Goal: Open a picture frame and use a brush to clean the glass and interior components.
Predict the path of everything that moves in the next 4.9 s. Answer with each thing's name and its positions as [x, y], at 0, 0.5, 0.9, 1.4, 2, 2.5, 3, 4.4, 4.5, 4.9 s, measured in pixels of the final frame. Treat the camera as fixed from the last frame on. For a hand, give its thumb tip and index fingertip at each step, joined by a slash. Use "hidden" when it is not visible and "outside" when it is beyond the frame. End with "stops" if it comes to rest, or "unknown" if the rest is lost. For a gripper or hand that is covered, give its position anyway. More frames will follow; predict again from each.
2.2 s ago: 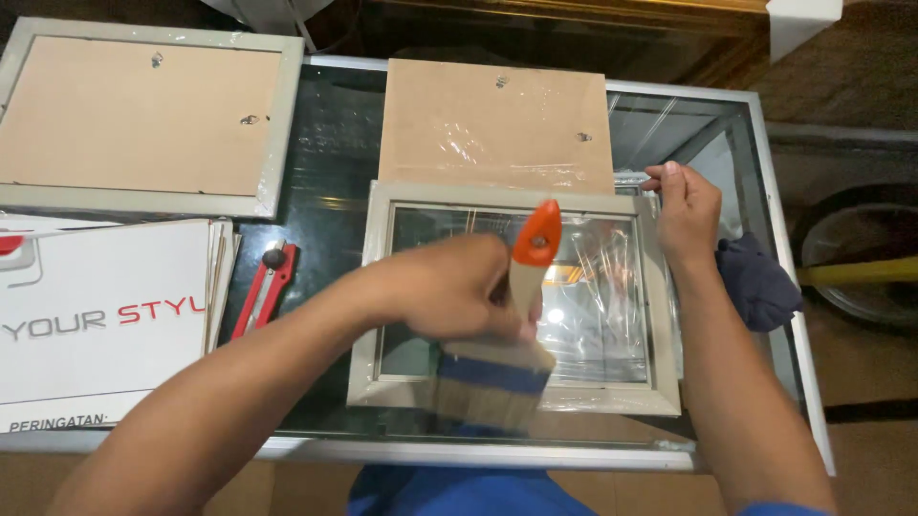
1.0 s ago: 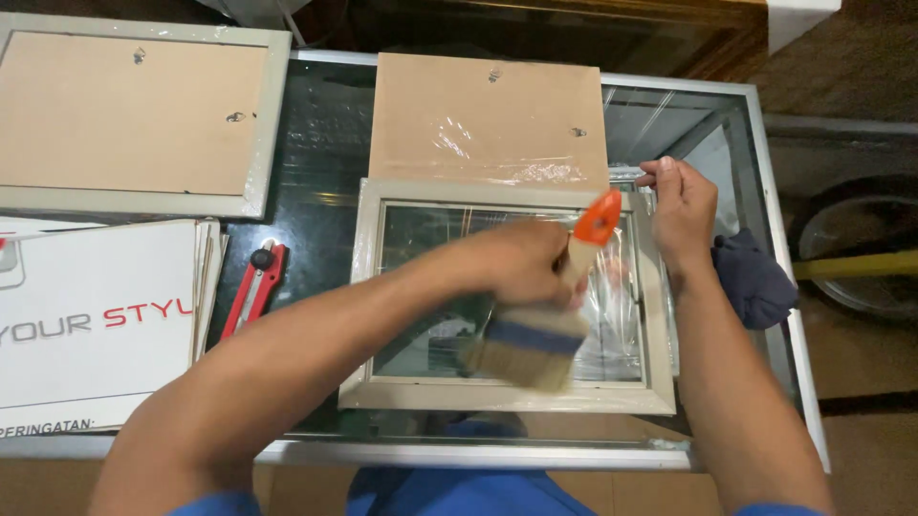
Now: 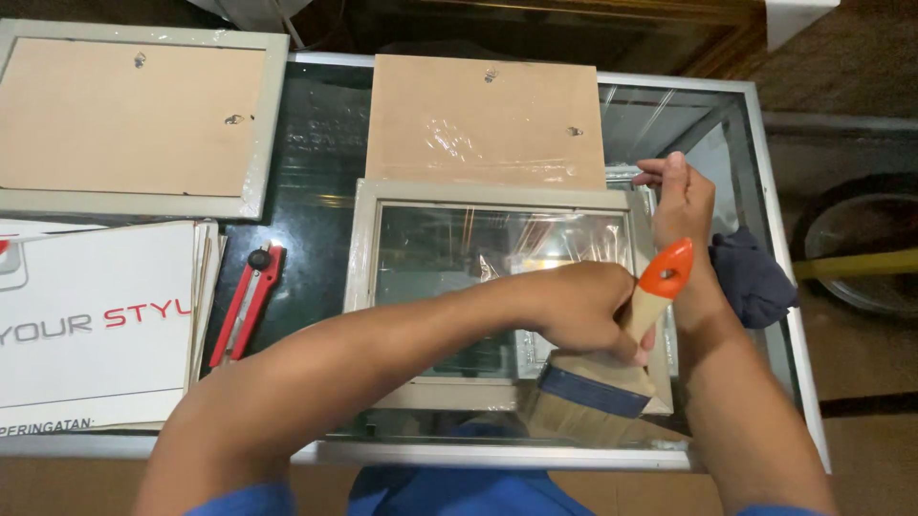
paintbrush with orange-tipped handle: [617, 353] [656, 324] [610, 140] [362, 194] [426, 204] [396, 392] [403, 412] [514, 232] [467, 320] [566, 197]
left hand: [640, 355]/[621, 328] [682, 321]/[655, 295] [627, 131]/[612, 116] [371, 187]/[364, 168] [395, 185]/[400, 174] [351, 181]/[347, 183] [361, 181]/[354, 186] [363, 179]/[349, 192] stops
right hand: [677, 157]/[638, 169] [690, 152]/[642, 161] [706, 156]/[647, 166] [685, 159]/[638, 166] [432, 248]/[445, 236] [428, 405]/[374, 382] [423, 402]/[364, 373] [502, 255]/[480, 213] [466, 325]/[428, 289] [553, 230]/[545, 185]

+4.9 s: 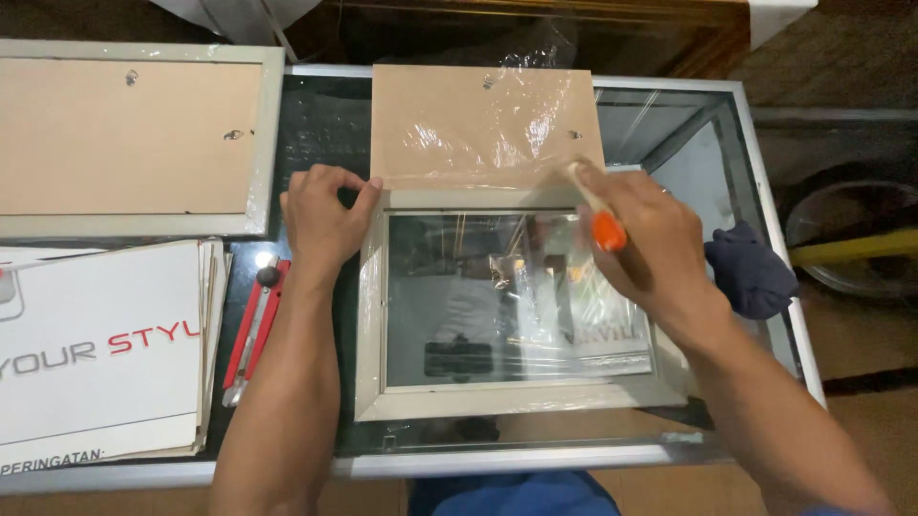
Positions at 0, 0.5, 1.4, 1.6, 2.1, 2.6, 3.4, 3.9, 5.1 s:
paintbrush with orange-tipped handle: [588, 198] [423, 289] [758, 344] [649, 308] [612, 264] [438, 229] [443, 272] [644, 258] [428, 152]
right hand: [575, 231]/[566, 186] [424, 311]/[382, 287] [722, 347]/[706, 311] [619, 311]/[615, 289] [597, 274]/[588, 254] [422, 237]/[420, 211] [438, 277]/[429, 249] [625, 259]/[622, 229] [427, 185]/[424, 164]

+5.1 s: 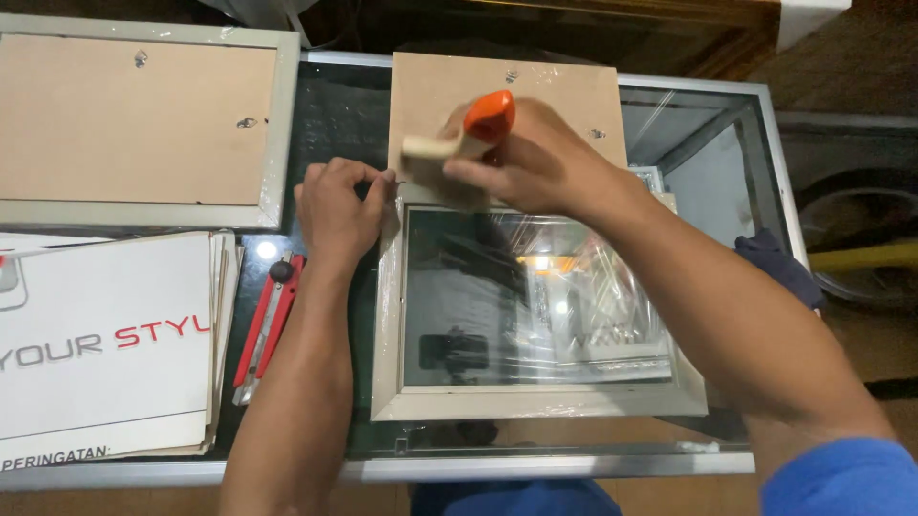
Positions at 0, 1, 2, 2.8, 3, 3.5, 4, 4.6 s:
paintbrush with orange-tipped handle: [456, 151] [524, 471] [598, 136] [649, 189] [667, 459] [680, 218] [705, 206] [611, 295]
right hand: [455, 184]/[451, 163] [566, 457]/[506, 431] [599, 159]/[593, 130] [647, 209]/[640, 193] [671, 465]/[640, 458] [684, 223]/[667, 203] [726, 230]/[710, 213] [628, 315]/[601, 297]

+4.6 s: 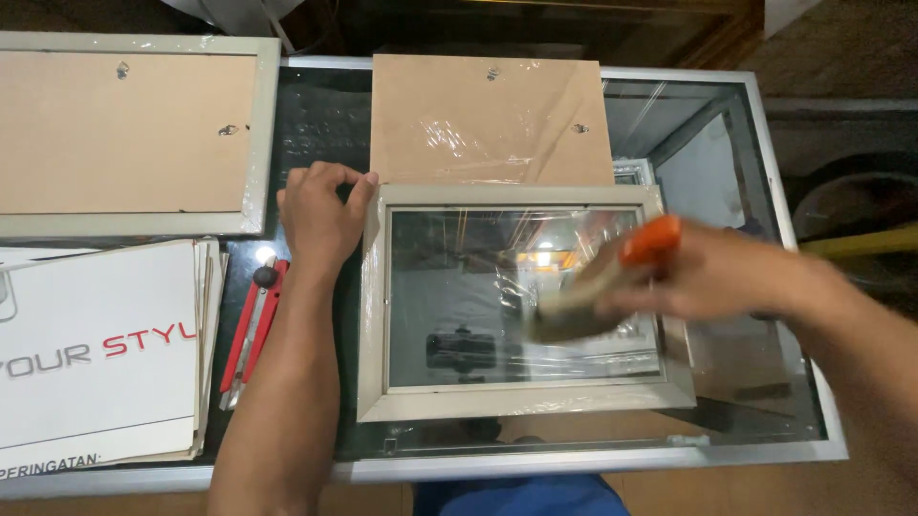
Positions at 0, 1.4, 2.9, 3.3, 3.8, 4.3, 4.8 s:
paintbrush with orange-tipped handle: [600, 287] [409, 200] [623, 205] [582, 217] [454, 290] [734, 258] [630, 328]
right hand: [616, 306]/[590, 289] [427, 222]/[405, 200] [612, 225]/[600, 194] [577, 231]/[567, 209] [460, 306]/[447, 277] [709, 276]/[702, 254] [624, 346]/[606, 320]

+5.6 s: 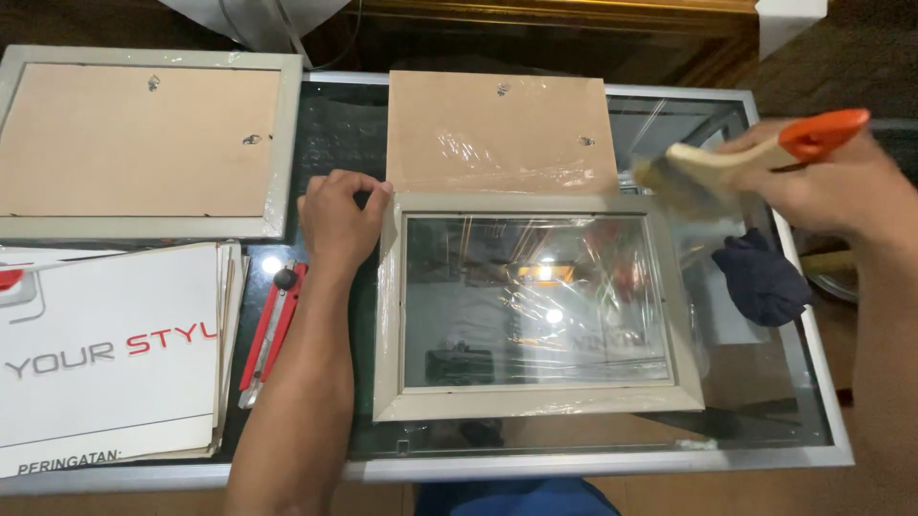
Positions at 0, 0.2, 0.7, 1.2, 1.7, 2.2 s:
paintbrush with orange-tipped handle: [734, 165] [628, 295] [546, 243] [496, 230] [413, 203] [483, 301]
left hand: [385, 188]/[378, 198] [383, 189]/[376, 199] [385, 190]/[379, 201] [386, 192]/[380, 197] [381, 188]/[379, 195] [435, 211]/[459, 190]
right hand: [732, 192]/[725, 166] [656, 308]/[627, 298] [566, 258]/[549, 246] [521, 247]/[525, 245] [445, 234]/[425, 200] [497, 311]/[491, 289]

